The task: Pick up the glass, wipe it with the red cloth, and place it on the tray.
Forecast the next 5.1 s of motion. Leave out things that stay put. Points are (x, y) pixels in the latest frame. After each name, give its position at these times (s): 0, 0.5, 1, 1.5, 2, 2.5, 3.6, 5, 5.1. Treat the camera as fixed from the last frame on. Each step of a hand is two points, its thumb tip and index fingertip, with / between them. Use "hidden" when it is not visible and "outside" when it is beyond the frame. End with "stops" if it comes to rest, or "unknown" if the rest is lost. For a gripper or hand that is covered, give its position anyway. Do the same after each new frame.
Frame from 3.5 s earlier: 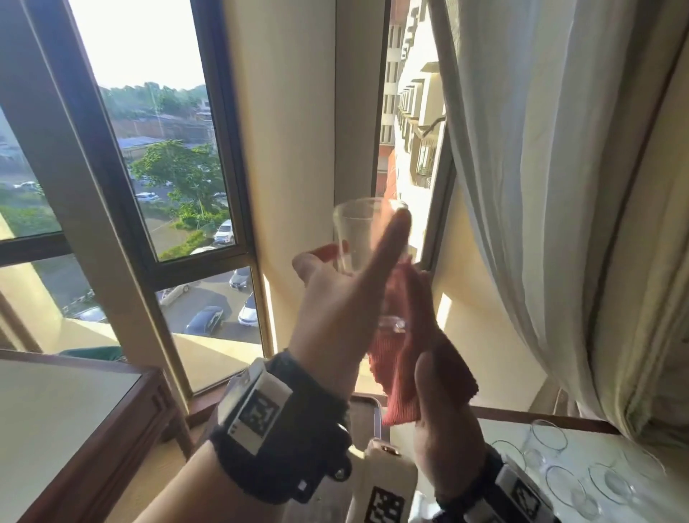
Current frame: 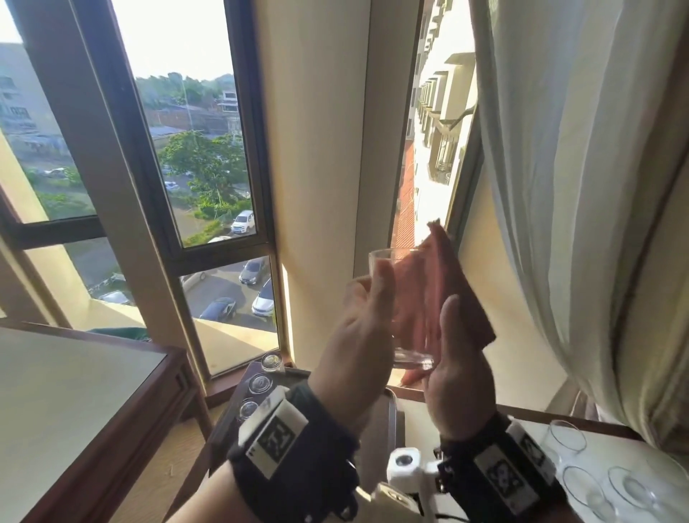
clear drinking glass: hidden hidden (377, 277) (341, 317) (346, 319) (364, 313) (367, 270) (408, 308) (413, 305)
red cloth: hidden hidden (386, 369) (406, 284) (398, 314) (415, 319) (373, 298) (423, 356) (427, 350)

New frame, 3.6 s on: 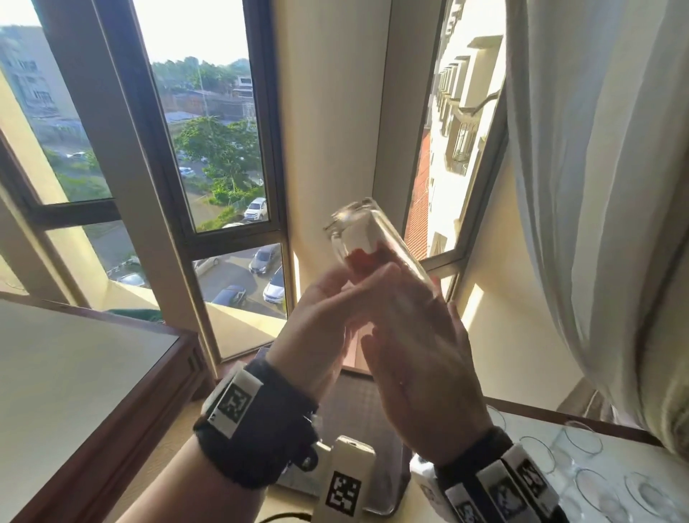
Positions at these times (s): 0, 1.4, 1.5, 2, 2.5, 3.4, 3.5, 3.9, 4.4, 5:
clear drinking glass: (382, 259) (418, 298) (424, 295) (380, 320) (344, 292) (319, 295) (326, 298) (314, 294) (300, 298) (240, 359)
red cloth: (388, 289) (439, 351) (444, 346) (379, 356) (335, 328) (333, 302) (323, 296) (311, 294) (296, 299) (295, 408)
left hand: (388, 283)/(400, 280) (460, 329)/(436, 315) (439, 326)/(421, 308) (376, 311)/(382, 292) (325, 268)/(342, 278) (308, 267)/(318, 289) (313, 275)/(315, 287) (300, 278)/(306, 287) (288, 282)/(292, 287) (237, 352)/(235, 331)
right hand: (369, 334)/(367, 295) (462, 308)/(402, 318) (452, 321)/(421, 329) (345, 406)/(339, 360) (293, 380)/(291, 347) (314, 344)/(305, 312) (303, 349)/(283, 304) (290, 345)/(273, 336) (282, 345)/(264, 307) (279, 438)/(268, 423)

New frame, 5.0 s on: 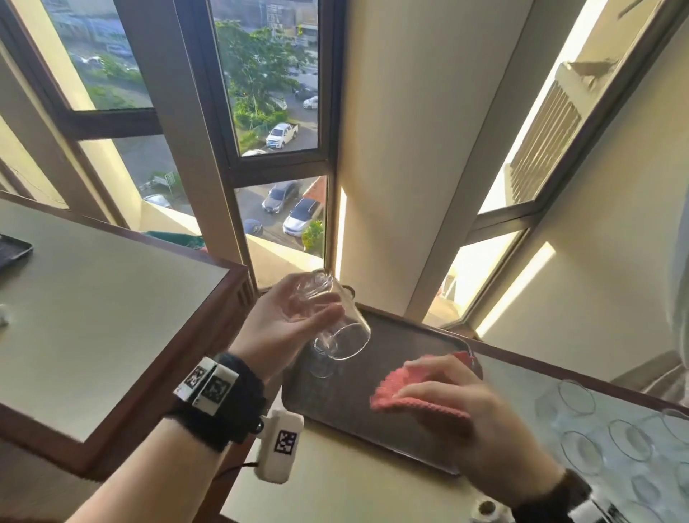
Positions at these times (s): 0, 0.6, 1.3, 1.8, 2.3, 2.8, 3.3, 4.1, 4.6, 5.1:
clear drinking glass: (333, 316) (309, 380) stops
clear drinking glass: (571, 450) (571, 450) (571, 450) (588, 454) outside outside outside outside outside outside
red cloth: (422, 390) (451, 471) outside outside outside outside outside outside outside outside
left hand: (348, 314)/(329, 283) (324, 395)/(308, 368) (578, 479)/(556, 407) (621, 472)/(583, 424) outside outside outside outside outside outside
right hand: (405, 423)/(389, 403) (455, 463)/(433, 443) outside outside outside outside outside outside outside outside

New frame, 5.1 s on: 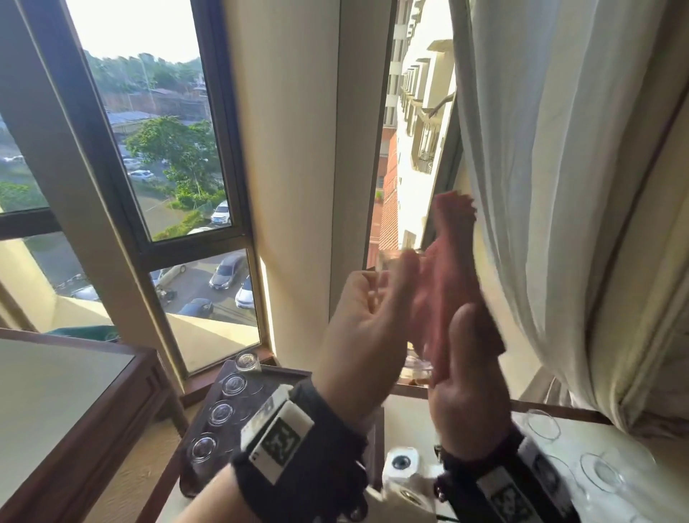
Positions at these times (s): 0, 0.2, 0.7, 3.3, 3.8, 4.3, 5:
clear drinking glass: (405, 317) (381, 281) (382, 303) (370, 263) (381, 286) (398, 292) (357, 254)
red cloth: (450, 280) (403, 340) (421, 308) (404, 308) (419, 293) (433, 278) (396, 328)
left hand: (414, 262)/(414, 292) (355, 230)/(414, 265) (373, 250)/(429, 290) (345, 221)/(377, 238) (426, 273)/(376, 278) (389, 270)/(396, 279) (356, 207)/(348, 233)
right hand: (460, 326)/(407, 295) (419, 369)/(383, 306) (443, 351)/(390, 315) (408, 311)/(376, 291) unknown

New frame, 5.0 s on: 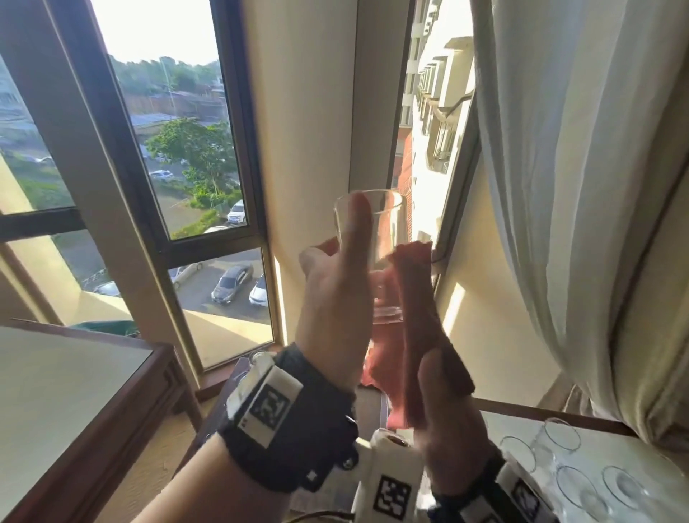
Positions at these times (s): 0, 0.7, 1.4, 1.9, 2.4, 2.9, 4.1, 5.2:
clear drinking glass: (372, 256) (406, 292) (368, 262) (411, 286) (384, 295) (395, 300) (404, 251) (386, 260)
red cloth: (411, 332) (455, 263) (394, 357) (465, 294) (445, 287) (442, 271) (400, 263) (385, 268)
left hand: (373, 208)/(363, 233) (390, 245)/(411, 258) (415, 221)/(393, 226) (425, 324)/(381, 253) (404, 322)/(365, 266) (416, 327)/(380, 273) (406, 266)/(409, 262) (398, 260)/(398, 273)
right hand: (431, 375)/(379, 353) (471, 274)/(415, 234) (407, 375)/(380, 313) (503, 303)/(448, 262) (444, 306)/(422, 253) (437, 287)/(415, 250) (373, 310)/(371, 290) (373, 313)/(372, 340)

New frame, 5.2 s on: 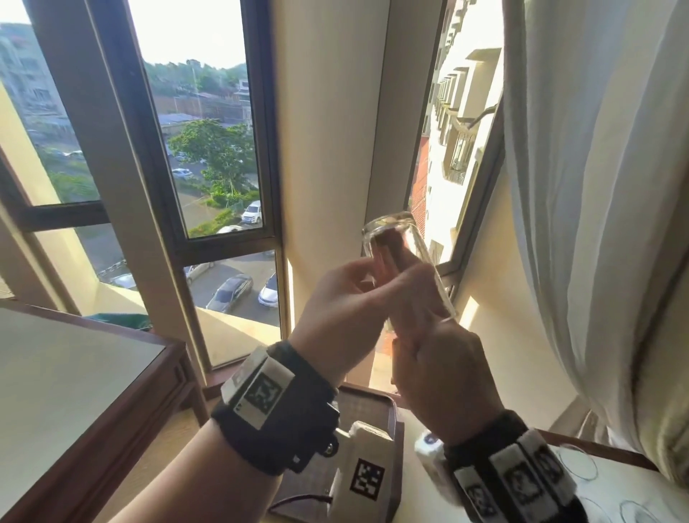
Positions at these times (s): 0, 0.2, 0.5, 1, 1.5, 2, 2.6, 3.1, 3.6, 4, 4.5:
clear drinking glass: (409, 275) (417, 283) (443, 273) (447, 317) (436, 300) (431, 300) (450, 302) (442, 316) (420, 312) (396, 293) (350, 324)
red cloth: (407, 283) (419, 322) (456, 317) (448, 349) (433, 328) (443, 327) (441, 320) (438, 351) (433, 341) (426, 332) (352, 357)
left hand: (422, 276)/(420, 288) (427, 295)/(414, 298) (436, 290)/(429, 274) (443, 303)/(446, 297) (434, 285)/(436, 289) (431, 291)/(435, 290) (458, 294)/(447, 304) (446, 310)/(447, 320) (422, 308)/(423, 307) (354, 311)/(368, 309) (340, 305)/(353, 298)
right hand: (393, 328)/(390, 355) (386, 363)/(372, 316) (458, 295)/(424, 292) (397, 391)/(406, 389) (388, 370)/(397, 373) (470, 301)/(403, 299) (405, 346)/(404, 348) (395, 384)/(394, 356) (454, 332)/(388, 312) (401, 330)/(403, 352) (321, 402)/(322, 338)

